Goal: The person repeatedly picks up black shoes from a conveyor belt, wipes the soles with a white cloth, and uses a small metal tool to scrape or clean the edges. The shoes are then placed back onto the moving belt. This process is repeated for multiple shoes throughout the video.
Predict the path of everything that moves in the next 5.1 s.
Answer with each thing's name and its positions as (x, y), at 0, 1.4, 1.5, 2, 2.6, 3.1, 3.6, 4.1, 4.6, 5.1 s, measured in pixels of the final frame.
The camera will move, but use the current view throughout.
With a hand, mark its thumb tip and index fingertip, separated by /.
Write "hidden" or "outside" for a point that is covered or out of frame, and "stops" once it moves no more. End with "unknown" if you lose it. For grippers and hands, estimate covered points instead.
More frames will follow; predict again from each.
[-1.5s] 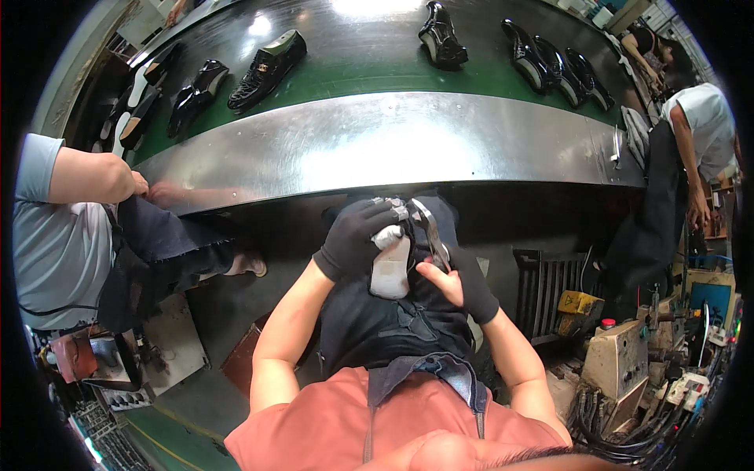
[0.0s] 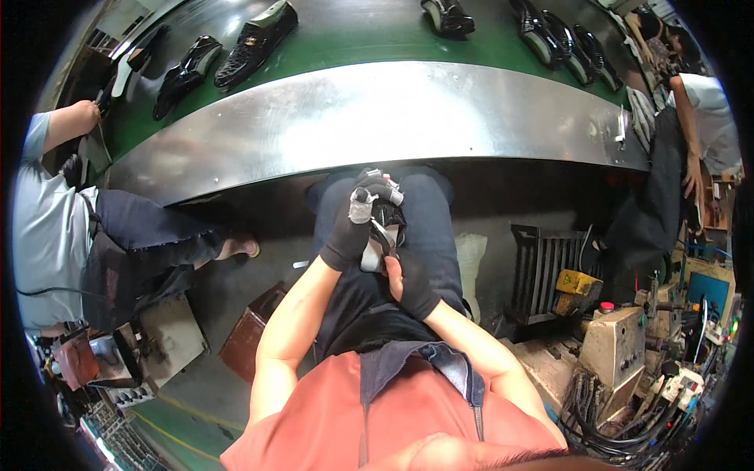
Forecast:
metal lasting pliers: (386, 241) (417, 332) (406, 285) (421, 242) (422, 257) (419, 273) (420, 283) (392, 319) (473, 294) (438, 280)
black patent shoe on last: (382, 230) (391, 283) (390, 250) (393, 253) (397, 242) (396, 246) (411, 242) (405, 247) (357, 282) (417, 236)
left hand: (366, 194)/(397, 197) (348, 267)/(391, 243) (365, 239)/(387, 226) (397, 268)/(366, 231) (379, 223)/(379, 208) (400, 283)/(365, 245) (398, 274)/(397, 263) (406, 300)/(399, 272) (331, 308)/(322, 263) (400, 278)/(380, 245)
right hand: (387, 260)/(384, 261) (405, 316)/(409, 310) (410, 304)/(414, 303) (429, 246)/(432, 259) (424, 252)/(440, 276) (422, 281)/(435, 282) (434, 296)/(449, 300) (407, 323)/(423, 309) (477, 304)/(486, 305) (449, 291)/(458, 296)

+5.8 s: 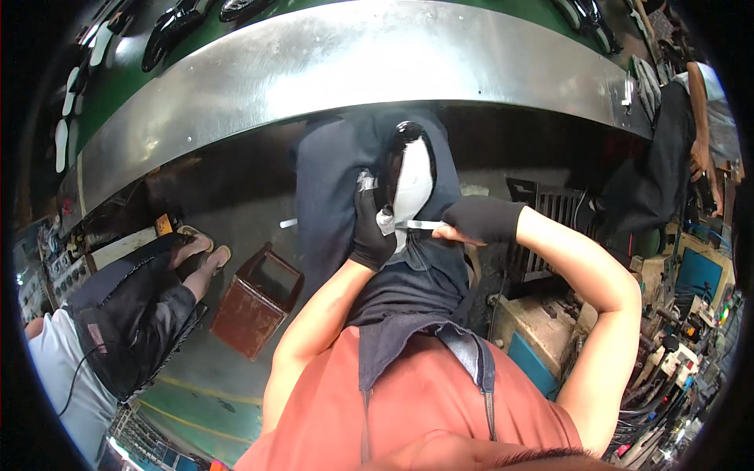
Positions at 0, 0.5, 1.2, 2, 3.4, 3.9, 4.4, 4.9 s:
metal lasting pliers: (422, 226) (432, 225) (427, 226) (445, 238) (429, 226) (426, 219) (440, 185) (434, 176)
black patent shoe on last: (409, 183) (397, 186) (401, 180) (404, 192) outside stops
black patent shoe with buckle: (245, 7) (245, 7) (245, 7) (245, 7) outside outside (328, 175) (387, 190)
left hand: (392, 210)/(364, 180) (357, 176)/(397, 173) (389, 186)/(375, 160) (394, 183)/(389, 172) (264, 3)/outside outside (318, 184)/(333, 157) (390, 168)/(392, 140)
right hand: (441, 240)/(460, 237) (443, 234)/(457, 240) (440, 246)/(464, 238) (455, 255)/(469, 250) (433, 238)/(434, 257) (430, 228)/(421, 243) (447, 204)/(426, 216) (445, 204)/(430, 218)

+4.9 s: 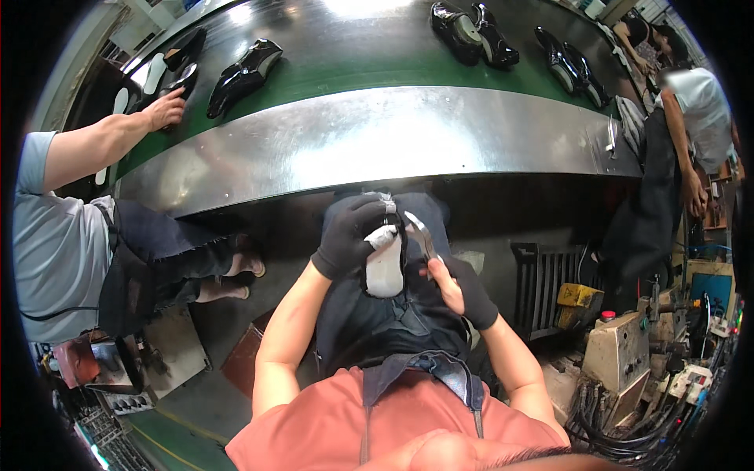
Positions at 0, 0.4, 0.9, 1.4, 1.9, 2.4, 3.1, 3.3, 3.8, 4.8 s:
metal lasting pliers: (423, 239) (402, 257) (397, 257) (391, 252) (407, 269) (403, 269) (387, 277) hidden hidden (407, 293)
black patent shoe with buckle: (384, 250) (389, 247) (379, 244) (383, 242) (386, 249) (385, 246) (374, 244) (377, 267) (377, 295) (387, 265)
left hand: (388, 233)/(390, 210) (369, 202)/(401, 208) (365, 206)/(390, 208) (375, 206)/(393, 209) (376, 219)/(392, 219) (387, 227)/(395, 225) (379, 247)/(385, 239) (375, 288)/(373, 251) (376, 317)/(367, 262) (369, 263)/(372, 249)
right hand: (431, 261)/(421, 274) (413, 254)/(396, 278) (404, 270)/(387, 275) (397, 268)/(394, 277) (416, 275)/(406, 289) (410, 277)/(407, 294) (384, 291)/(380, 287) (394, 327)/(381, 311) (423, 361)/(416, 345) (407, 297)/(404, 306)

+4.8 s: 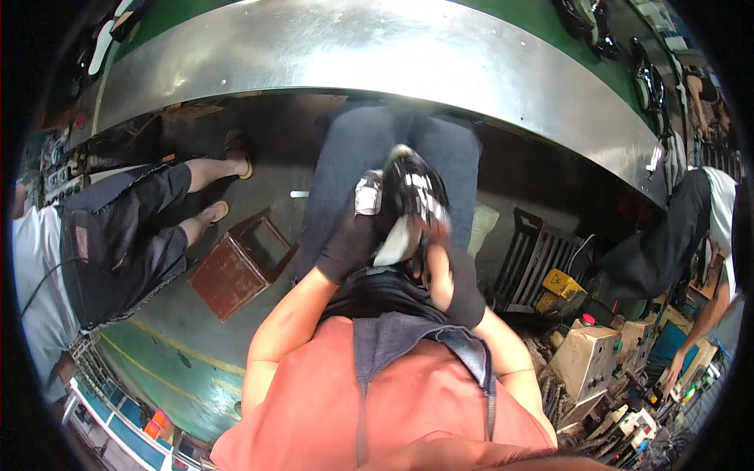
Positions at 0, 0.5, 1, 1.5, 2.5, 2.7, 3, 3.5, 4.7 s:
metal lasting pliers: (422, 241) (433, 191) (446, 186) (429, 185) (427, 244) (396, 252) (372, 293) (406, 259) (421, 235)
black patent shoe with buckle: (412, 206) (403, 198) (411, 187) (405, 190) (415, 191) (416, 197) (411, 193) (415, 197) (424, 190)
left hand: (389, 197)/(393, 178) (390, 168)/(382, 148) (410, 204)/(385, 165) (385, 151)/(408, 148) (402, 235)/(392, 209) (389, 248)/(394, 229) (399, 243)/(392, 224) (397, 262)/(387, 223) (400, 253)/(389, 197)
right hand: (421, 248)/(413, 255) (437, 184)/(428, 216) (455, 204)/(470, 216) (440, 193)/(460, 200) (436, 261)/(450, 263) (410, 267)/(424, 259) (384, 311)/(411, 293) (422, 270)/(439, 263) (438, 248)/(454, 250)

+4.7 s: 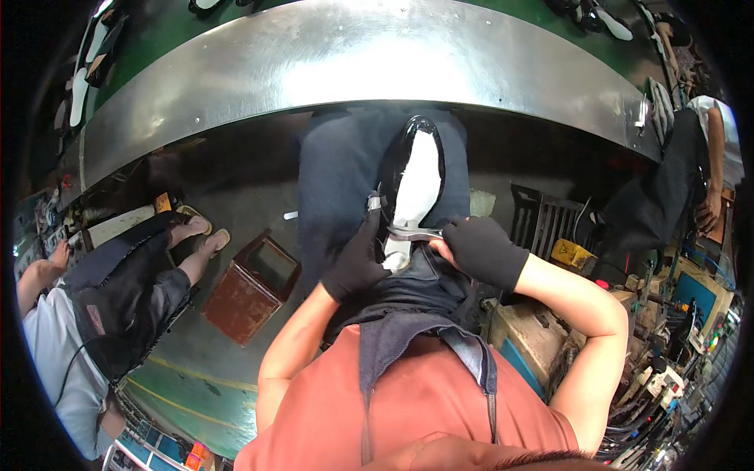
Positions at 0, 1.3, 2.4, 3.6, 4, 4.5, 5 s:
metal lasting pliers: (417, 234) (398, 261) (367, 305) (452, 229) (425, 193) (462, 230) (499, 211)
black patent shoe with buckle: (412, 188) (399, 182) (412, 175) (410, 190) (415, 181) (396, 205) (415, 206)
left hand: (400, 255)/(379, 202) (374, 200)/(386, 178) (421, 223)/(395, 159) (390, 174)/(400, 167) (413, 231)/(419, 176) (408, 242)/(405, 217) (365, 180)/(430, 178)
right hand: (435, 245)/(453, 243) (415, 265)/(433, 250) (400, 300)/(420, 278) (465, 252)/(472, 256) (443, 218)/(458, 213) (467, 239)/(447, 261) (468, 245)/(465, 230)

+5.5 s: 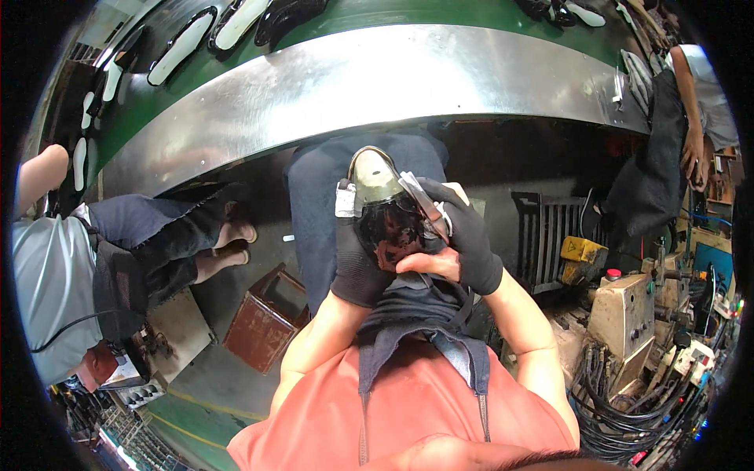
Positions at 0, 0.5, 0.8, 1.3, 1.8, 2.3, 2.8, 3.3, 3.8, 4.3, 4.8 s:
metal lasting pliers: (429, 210) (422, 204) (442, 200) (429, 198) (426, 198) (429, 189) (404, 157) (390, 215) (381, 209) (392, 212) (390, 223)
black patent shoe with buckle: (389, 212) (382, 207) (390, 95) outside stops
black patent shoe on last: (289, 19) (289, 19) (289, 19) outside outside (310, 52) (346, 185) (361, 196) (352, 200) (355, 200) (335, 263)
left hand: (341, 196)/(395, 180) (334, 193)/(386, 180) (391, 102)/(402, 99) (326, 16)/outside (339, 24)/outside (299, 124)/(316, 103) (383, 202)/(377, 157) (364, 147)/(390, 165) (356, 153)/(390, 171) (367, 156)/(398, 173) (329, 254)/(383, 231)
right hand: (402, 267)/(412, 193) (406, 278)/(407, 190) (449, 209)/(429, 242) (437, 205)/(418, 234) (432, 202)/(416, 232) (437, 197)/(417, 222) (389, 199)/(405, 188) (405, 232)/(386, 242) (388, 229)/(385, 244) (396, 230)/(396, 250) (415, 326)/(407, 311)

